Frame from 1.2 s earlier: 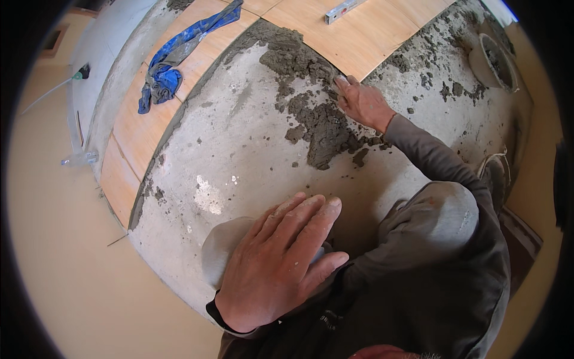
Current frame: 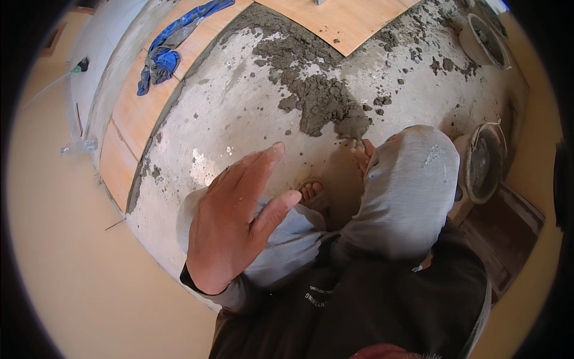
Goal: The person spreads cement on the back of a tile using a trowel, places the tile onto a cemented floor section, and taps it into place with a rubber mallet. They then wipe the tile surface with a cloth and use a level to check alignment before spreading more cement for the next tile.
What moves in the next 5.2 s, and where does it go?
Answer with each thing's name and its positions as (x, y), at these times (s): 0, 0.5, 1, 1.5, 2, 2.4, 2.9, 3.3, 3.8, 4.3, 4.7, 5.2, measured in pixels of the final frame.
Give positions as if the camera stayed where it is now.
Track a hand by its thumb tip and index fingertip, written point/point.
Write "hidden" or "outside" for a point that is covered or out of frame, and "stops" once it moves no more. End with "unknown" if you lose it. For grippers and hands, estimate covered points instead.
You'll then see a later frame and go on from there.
pointed steel trowel with wooden handle: (353, 131) (302, 95) (283, 49) (319, 83) (279, 60) (249, 45) (270, 54) outside (288, 15) (326, 30) (179, 84) (198, 58)
left hand: (295, 198)/(277, 153) (268, 193)/(247, 154) (268, 209)/(243, 164) (312, 213)/(295, 156) (339, 207)/(327, 153) (343, 166)/(330, 127) (290, 184)/(270, 142) (287, 169)/(268, 131) (270, 183)/(251, 141) (164, 172)/(157, 167) (230, 174)/(214, 175) unknown
right hand: (348, 148)/(348, 144) (332, 106)/(333, 98) (290, 50)/(298, 64) (342, 97)/(349, 90) (295, 67)/(305, 60) (285, 79)/(287, 60) (291, 68)/(298, 59) (280, 8)/(290, 10) (306, 28)/(312, 26) (348, 47)/(348, 40) (198, 77)/(194, 71) (219, 44)/(217, 43)

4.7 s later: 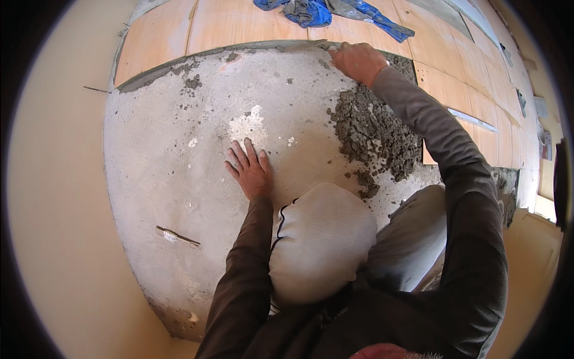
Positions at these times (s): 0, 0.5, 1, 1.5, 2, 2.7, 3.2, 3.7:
pointed steel trowel with wooden handle: (314, 45) (343, 44) (406, 64) (412, 73) (294, 51) (234, 48) (348, 88) (471, 174)
right hand: (337, 61)/(336, 52) (372, 58)/(369, 54) (415, 76)/(420, 71) (412, 82)/(416, 75) (303, 68)/(306, 59) (263, 53)/(262, 49) (363, 109)/(364, 94) (450, 187)/(449, 186)

